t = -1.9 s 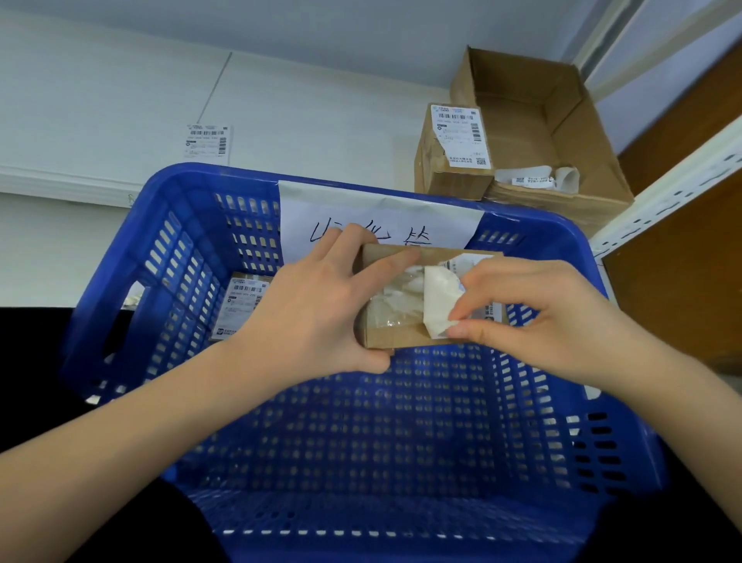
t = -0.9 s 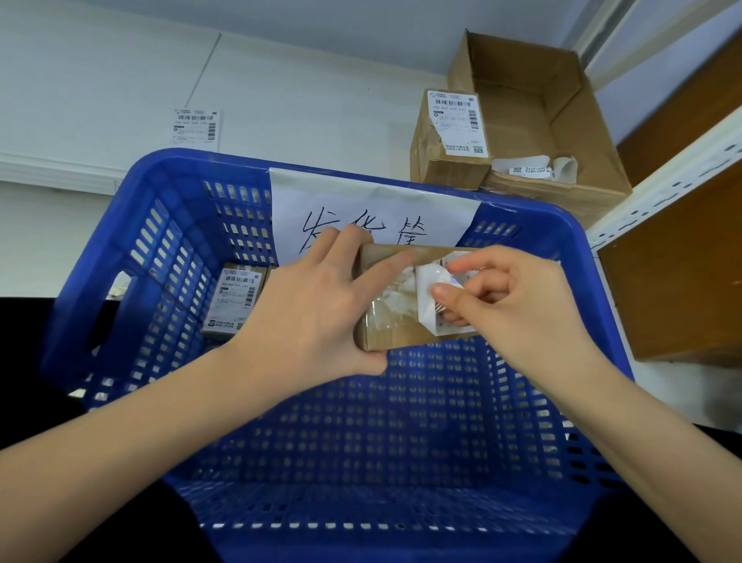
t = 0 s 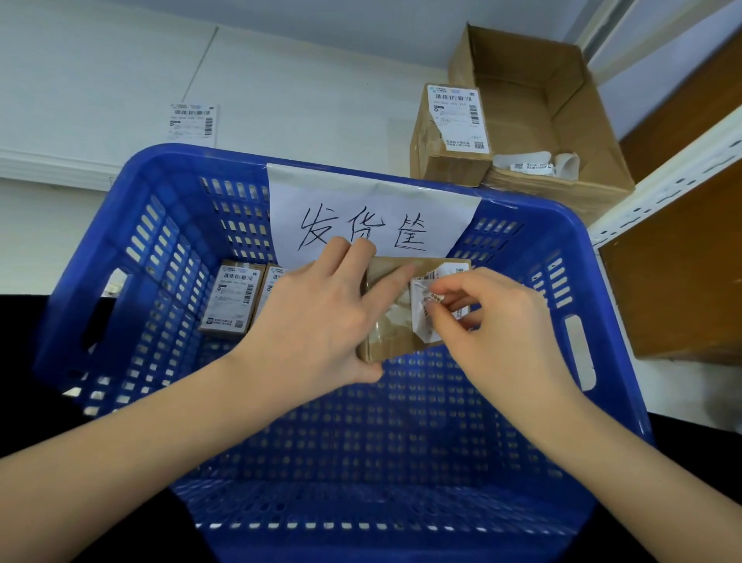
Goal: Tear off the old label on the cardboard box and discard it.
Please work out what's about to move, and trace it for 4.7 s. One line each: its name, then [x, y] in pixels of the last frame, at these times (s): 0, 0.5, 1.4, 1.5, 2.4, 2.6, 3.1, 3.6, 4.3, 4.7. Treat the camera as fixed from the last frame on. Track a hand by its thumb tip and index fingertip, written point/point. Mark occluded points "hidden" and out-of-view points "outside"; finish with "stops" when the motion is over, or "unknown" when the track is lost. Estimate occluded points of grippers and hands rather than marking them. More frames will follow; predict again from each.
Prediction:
small taped cardboard box: [392, 309] [387, 308] [390, 317] [389, 321] [388, 316] [384, 317] [374, 320] stops
white old shipping label: [429, 304] [426, 302] [421, 317] [417, 320] [435, 311] [440, 313] [420, 316] [419, 318] [437, 313] [447, 314]
left hand: [357, 376]/[381, 271] [356, 379]/[374, 274] [358, 385]/[353, 279] [361, 390]/[351, 294] [374, 378]/[348, 280] [367, 374]/[344, 279] [361, 383]/[330, 293] [362, 386]/[332, 296] [368, 379]/[339, 290] [371, 382]/[340, 290]
right hand: [428, 300]/[423, 291] [435, 294]/[425, 280] [401, 314]/[410, 315] [396, 318]/[403, 316] [439, 306]/[439, 300] [450, 302]/[451, 296] [434, 310]/[422, 317] [414, 307]/[414, 324] [445, 295]/[444, 314] [464, 296]/[460, 311]

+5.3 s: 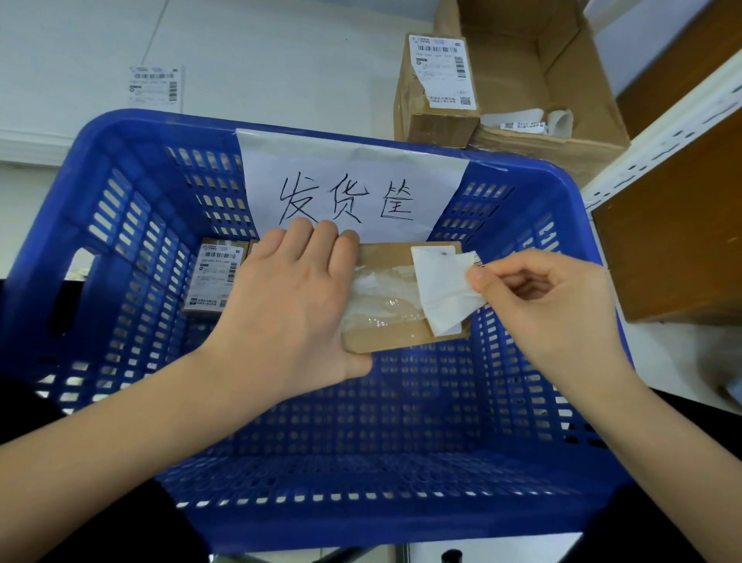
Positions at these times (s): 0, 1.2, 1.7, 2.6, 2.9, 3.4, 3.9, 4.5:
small taped cardboard box: [362, 298] [354, 296] [356, 305] [357, 307] [357, 308] [357, 311] [360, 318] [362, 315]
white old shipping label: [446, 289] [433, 280] [437, 295] [431, 303] [435, 302] [434, 306] [425, 313] [420, 310]
left hand: [355, 356]/[317, 269] [350, 351]/[308, 269] [347, 372]/[311, 277] [350, 376]/[312, 282] [348, 372]/[313, 281] [348, 378]/[312, 285] [352, 380]/[322, 272] [370, 366]/[334, 272]
right hand: [470, 265]/[474, 276] [457, 283]/[446, 270] [454, 296]/[448, 303] [439, 287]/[425, 281] [444, 281]/[438, 287] [445, 282]/[445, 301] [431, 292]/[427, 307] [433, 290]/[434, 303]

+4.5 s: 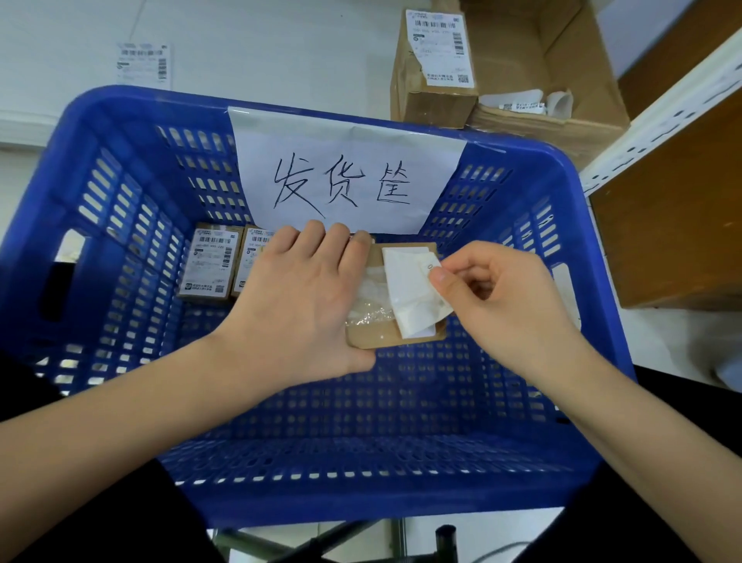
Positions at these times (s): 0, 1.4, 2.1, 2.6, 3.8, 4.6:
white old shipping label: [415, 290] [400, 284] [408, 293] [412, 294] [414, 300] [397, 304]
left hand: [365, 346]/[329, 253] [348, 358]/[305, 270] [352, 362]/[312, 272] [351, 367]/[316, 274] [349, 368]/[319, 269] [338, 373]/[316, 277]
right hand: [429, 270]/[429, 282] [424, 270]/[405, 274] [407, 300]/[413, 294] [412, 290]/[434, 303] [415, 289]/[418, 288] [396, 300]/[402, 312]

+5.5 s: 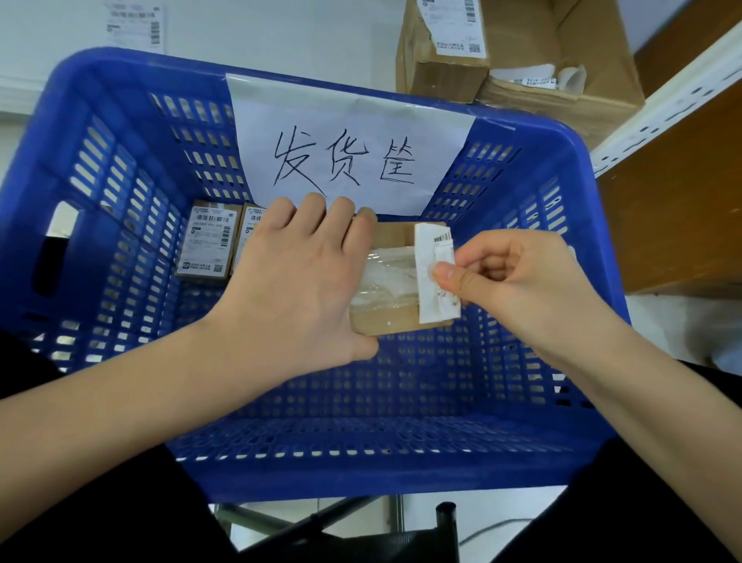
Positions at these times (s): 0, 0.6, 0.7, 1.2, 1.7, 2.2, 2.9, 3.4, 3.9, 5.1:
small taped cardboard box: [364, 281] [362, 281] [363, 282] [365, 291] [358, 288] [359, 286] [360, 292] [362, 293] [364, 286] [362, 300]
white old shipping label: [436, 273] [451, 272] [453, 273] [428, 278] [403, 276] [406, 278] [399, 283] [405, 281] [439, 273] [426, 288]
left hand: [360, 340]/[329, 240] [357, 339]/[327, 232] [361, 337]/[332, 232] [357, 352]/[318, 258] [362, 346]/[319, 254] [363, 343]/[329, 252] [371, 338]/[345, 254] [371, 350]/[337, 256] [360, 351]/[320, 251] [345, 366]/[312, 277]
right hand: [426, 267]/[442, 274] [450, 262]/[463, 274] [452, 263]/[466, 274] [447, 270]/[462, 290] [415, 271]/[399, 274] [423, 277]/[417, 296] [402, 282]/[400, 292] [384, 284]/[403, 292] [427, 269]/[440, 277] [429, 277]/[446, 291]

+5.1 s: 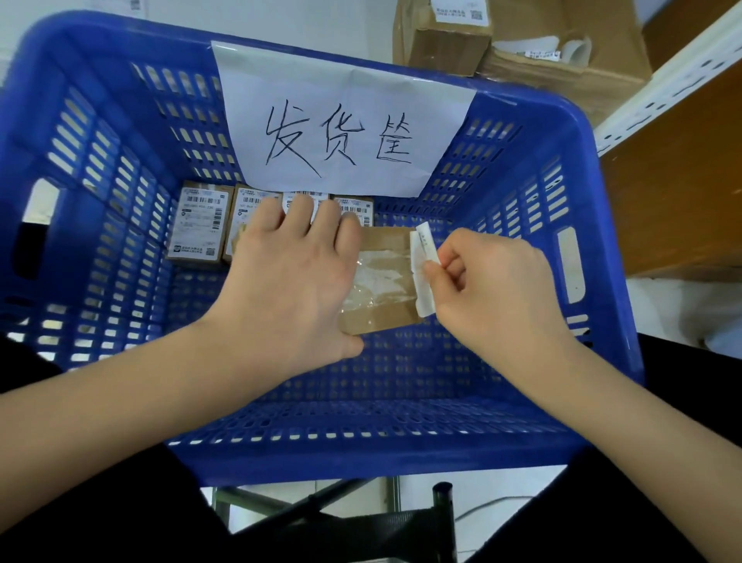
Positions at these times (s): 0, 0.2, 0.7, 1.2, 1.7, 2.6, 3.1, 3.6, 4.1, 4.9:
small taped cardboard box: [358, 282] [356, 278] [355, 276] [358, 270] [351, 276] [351, 257] [351, 246] [353, 245] [353, 232] [375, 202]
white old shipping label: [424, 269] [411, 262] [400, 252] [432, 252] [457, 252] [390, 244] [392, 240] [373, 235] [375, 222] [418, 174]
left hand: [341, 349]/[306, 258] [347, 344]/[305, 254] [352, 334]/[311, 252] [361, 328]/[316, 241] [341, 336]/[300, 240] [345, 321]/[309, 232] [349, 310]/[308, 219] [341, 309]/[307, 227] [345, 298]/[306, 207] [381, 283]/[327, 175]
right hand: [427, 257]/[444, 272] [425, 255]/[442, 285] [389, 266]/[402, 273] [419, 246]/[430, 264] [459, 249]/[469, 257] [385, 242]/[386, 254] [388, 236]/[400, 240] [358, 241]/[369, 240] [361, 219]/[375, 218] [411, 181]/[415, 161]

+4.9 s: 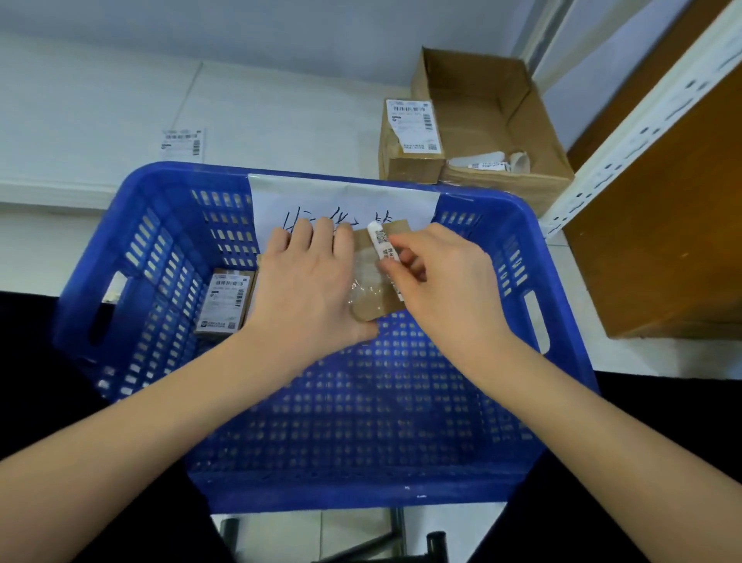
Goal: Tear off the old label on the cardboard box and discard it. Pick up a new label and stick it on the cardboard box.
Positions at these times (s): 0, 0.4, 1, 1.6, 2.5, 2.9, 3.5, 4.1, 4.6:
small taped cardboard box: [359, 274] [400, 249] [470, 182] [476, 166] [474, 202] [475, 209] [458, 206] [413, 208] [338, 218]
white old shipping label: [385, 253] [433, 231] [511, 162] [546, 114] [517, 134] [501, 146] [496, 153] stops
left hand: [367, 334]/[325, 257] [412, 291]/[387, 204] [476, 222]/[458, 137] [483, 203]/[468, 118] [472, 246]/[452, 181] [478, 250]/[453, 190] [469, 239]/[459, 169] [430, 249]/[405, 177] [320, 279]/[306, 163]
right hand: [380, 258]/[384, 245] [424, 248]/[417, 230] [492, 179]/[490, 159] [525, 125]/[521, 108] [514, 142]/[509, 135] [503, 154]/[496, 145] [500, 111]/[496, 98] [428, 217]/[412, 165] [363, 263]/[348, 187]

